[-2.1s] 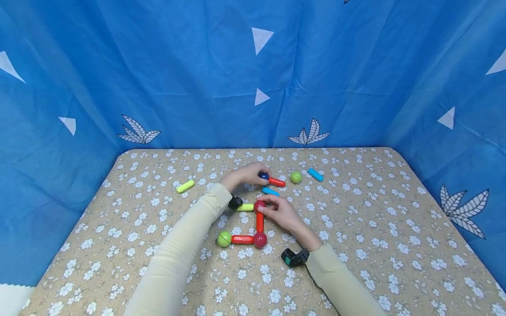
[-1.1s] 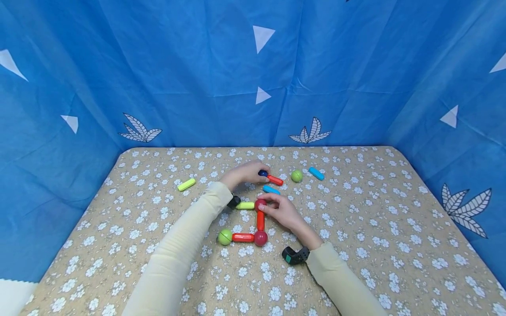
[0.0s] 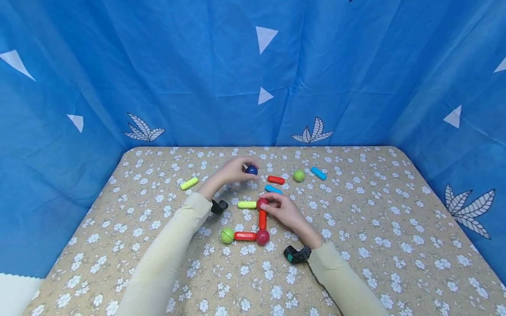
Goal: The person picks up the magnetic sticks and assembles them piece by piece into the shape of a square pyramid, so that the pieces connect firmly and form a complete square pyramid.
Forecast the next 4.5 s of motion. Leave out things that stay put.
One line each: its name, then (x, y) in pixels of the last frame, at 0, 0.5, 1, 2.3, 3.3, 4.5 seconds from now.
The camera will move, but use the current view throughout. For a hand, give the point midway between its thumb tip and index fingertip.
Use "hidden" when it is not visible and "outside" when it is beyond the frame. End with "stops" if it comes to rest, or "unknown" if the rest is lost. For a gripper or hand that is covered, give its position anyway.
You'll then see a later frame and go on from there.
dark blue magnetic ball: (251, 170) (228, 194) (231, 201) (231, 204) stops
left hand: (257, 174) (232, 194) (232, 201) (232, 203) (231, 203) (266, 185)
right hand: (260, 203) (260, 203) (261, 202) (261, 202) (263, 210) (258, 228)

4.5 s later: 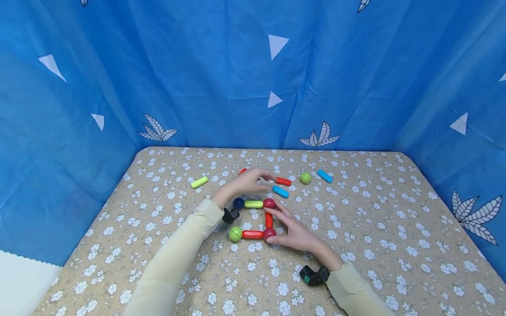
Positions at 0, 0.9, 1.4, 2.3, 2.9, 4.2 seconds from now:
light blue magnetic stick: (280, 191) (279, 192) (267, 181) (218, 203) (231, 217) (235, 217)
left hand: (273, 185) (279, 193) (265, 183) (221, 207) (230, 220) (235, 219)

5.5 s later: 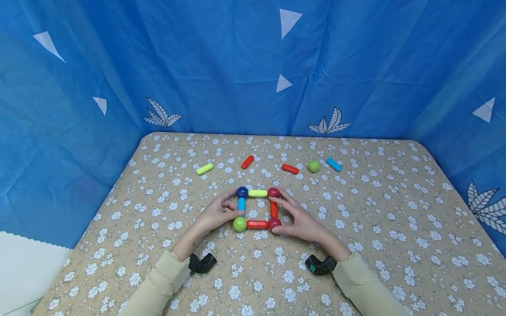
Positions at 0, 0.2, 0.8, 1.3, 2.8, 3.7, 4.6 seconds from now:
yellow-green magnetic stick: (205, 169) (205, 169) (205, 169) (205, 169) (205, 169) (207, 180) (235, 207)
left hand: (239, 203) (238, 203) (239, 200) (239, 200) (208, 160) (210, 180) (236, 201)

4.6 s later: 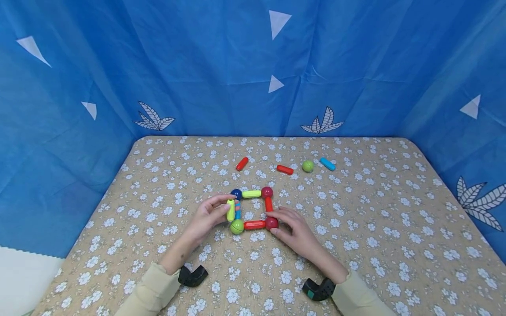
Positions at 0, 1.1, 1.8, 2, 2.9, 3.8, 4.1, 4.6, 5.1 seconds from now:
dark blue magnetic ball: (236, 194) (236, 194) (236, 194) (236, 194) (236, 194) (235, 199) (231, 209) (238, 221) (241, 225)
light blue magnetic stick: (238, 210) (238, 210) (238, 210) (238, 210) (238, 210) (237, 209) (240, 221) (255, 225) (259, 226)
yellow-green magnetic stick: (231, 210) (236, 213) (236, 212) (236, 212) (236, 213) (241, 216) (251, 221) (267, 218) (271, 219)
left hand: (232, 203) (239, 215) (238, 215) (238, 215) (227, 195) (234, 197) (231, 209) (237, 224) (241, 228)

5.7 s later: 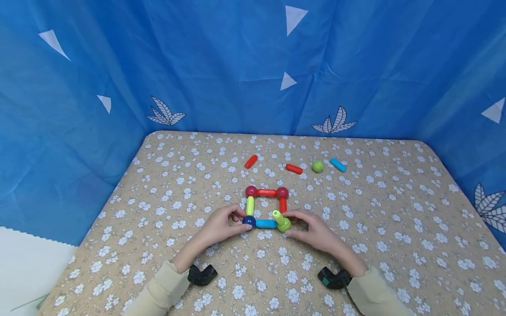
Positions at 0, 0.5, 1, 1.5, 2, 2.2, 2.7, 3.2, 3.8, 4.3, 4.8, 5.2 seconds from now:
red magnetic stick: (251, 162) (251, 162) (251, 162) (251, 161) (248, 163) (243, 162) (240, 174) (244, 197) (247, 208) (248, 212) stops
left hand: (248, 225) (240, 195) (249, 156) (254, 161) (249, 163) (244, 163) (238, 173) (244, 199) (248, 213) (251, 219) (253, 220) (245, 209)

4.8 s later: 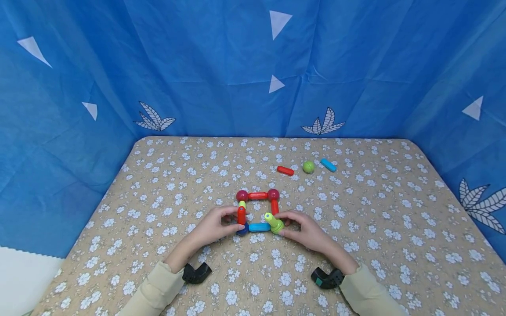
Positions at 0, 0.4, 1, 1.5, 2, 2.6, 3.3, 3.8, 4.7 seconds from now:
dark blue magnetic ball: (242, 229) (242, 229) (242, 230) (251, 239) (271, 229) (282, 227) stops
light blue magnetic stick: (259, 227) (259, 227) (260, 228) (265, 228) (274, 212) (281, 206) stops
yellow-green magnetic stick: (272, 220) (272, 220) (272, 220) (274, 214) (276, 196) (281, 194) stops
red magnetic stick: (241, 216) (242, 216) (241, 218) (248, 227) (267, 219) (278, 220) stops
left hand: (245, 222) (237, 212) (240, 197) (232, 213) (236, 223) (244, 228) (259, 172) (285, 164) (282, 167)
right hand: (276, 226) (276, 227) (276, 226) (280, 216) (281, 199) (282, 223) stops

